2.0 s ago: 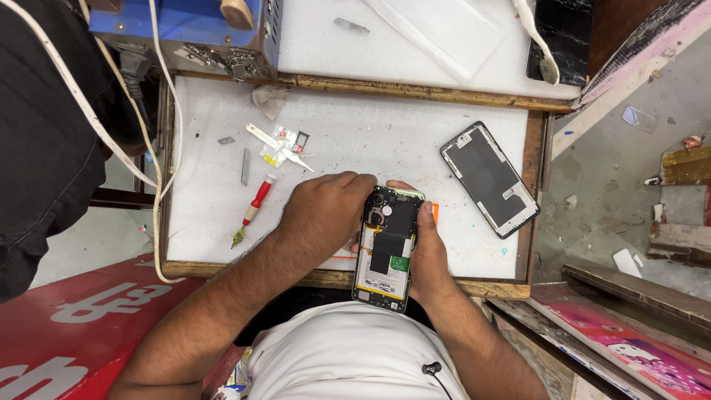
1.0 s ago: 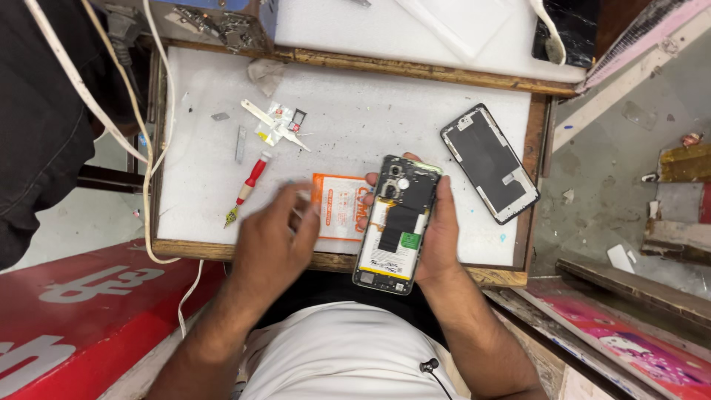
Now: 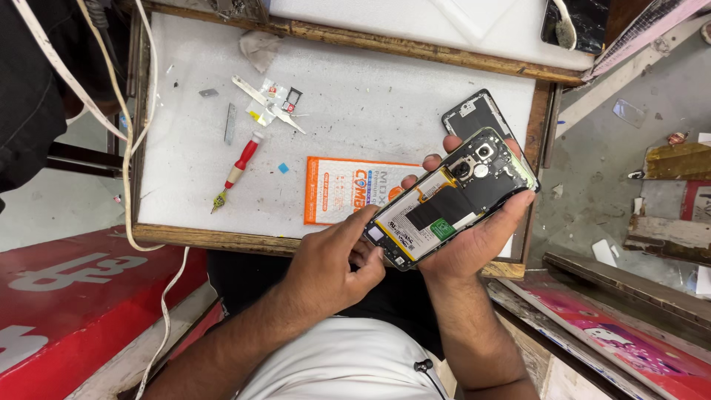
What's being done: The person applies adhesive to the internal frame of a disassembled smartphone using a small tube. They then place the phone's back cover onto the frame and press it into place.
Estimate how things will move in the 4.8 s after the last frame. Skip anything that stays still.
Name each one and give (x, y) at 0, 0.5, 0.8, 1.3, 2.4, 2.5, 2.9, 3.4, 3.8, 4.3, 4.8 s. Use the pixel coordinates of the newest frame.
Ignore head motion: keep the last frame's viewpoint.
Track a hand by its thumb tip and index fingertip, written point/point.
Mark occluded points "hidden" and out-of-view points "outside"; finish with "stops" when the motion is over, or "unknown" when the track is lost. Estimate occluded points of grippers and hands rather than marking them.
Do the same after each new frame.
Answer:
disassembled smartphone with exposed battery: (450, 199) (452, 216) (448, 213) (453, 214) (372, 190) (371, 190) (383, 192) stops
green back cover with gray inside, in plastic sleeve: hidden hidden hidden hidden outside outside outside (595, 209) (441, 150) (383, 154) (363, 200)
left hand: (378, 254)/(373, 204) (369, 245)/(377, 214) (371, 247)/(382, 207) (378, 241)/(394, 204) (324, 163)/(333, 150) (322, 162)/(330, 149) (414, 216)/(425, 173) (498, 235)/(501, 231) (369, 154)/(377, 144) (314, 101)/(335, 102) (312, 145)/(323, 123)
right hand: (537, 195)/(506, 139) (530, 213)/(497, 161) (535, 220)/(514, 162) (551, 226)/(535, 163) (564, 197)/(548, 166) (585, 207)/(571, 176) (632, 240)/(612, 225) (551, 288)/(506, 264) (493, 164)/(492, 135) (444, 190)/(436, 168) (428, 208)/(427, 210)

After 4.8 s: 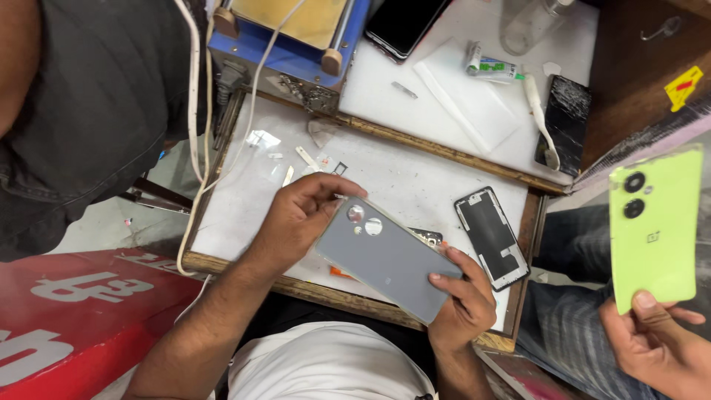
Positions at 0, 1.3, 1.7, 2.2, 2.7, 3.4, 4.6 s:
green back cover with gray inside, in plastic sleeve: (388, 258) (400, 157) stops
cracked green back cover with camera lenses and black inside: (654, 229) (558, 208) (441, 316) (433, 315) (432, 268) (432, 280) (434, 270)
left hand: (345, 208)/(357, 192) (522, 215)/(532, 201) (414, 306)/(437, 293) (410, 314)/(430, 309) (422, 312)/(424, 262) (392, 274)/(429, 264) (425, 321)/(434, 276)
right hand: (433, 273)/(432, 274) (515, 277)/(508, 274) (479, 287)/(466, 250) (469, 283)/(455, 265) (491, 287)/(465, 262) (476, 285)/(489, 263) (493, 293)/(464, 282)

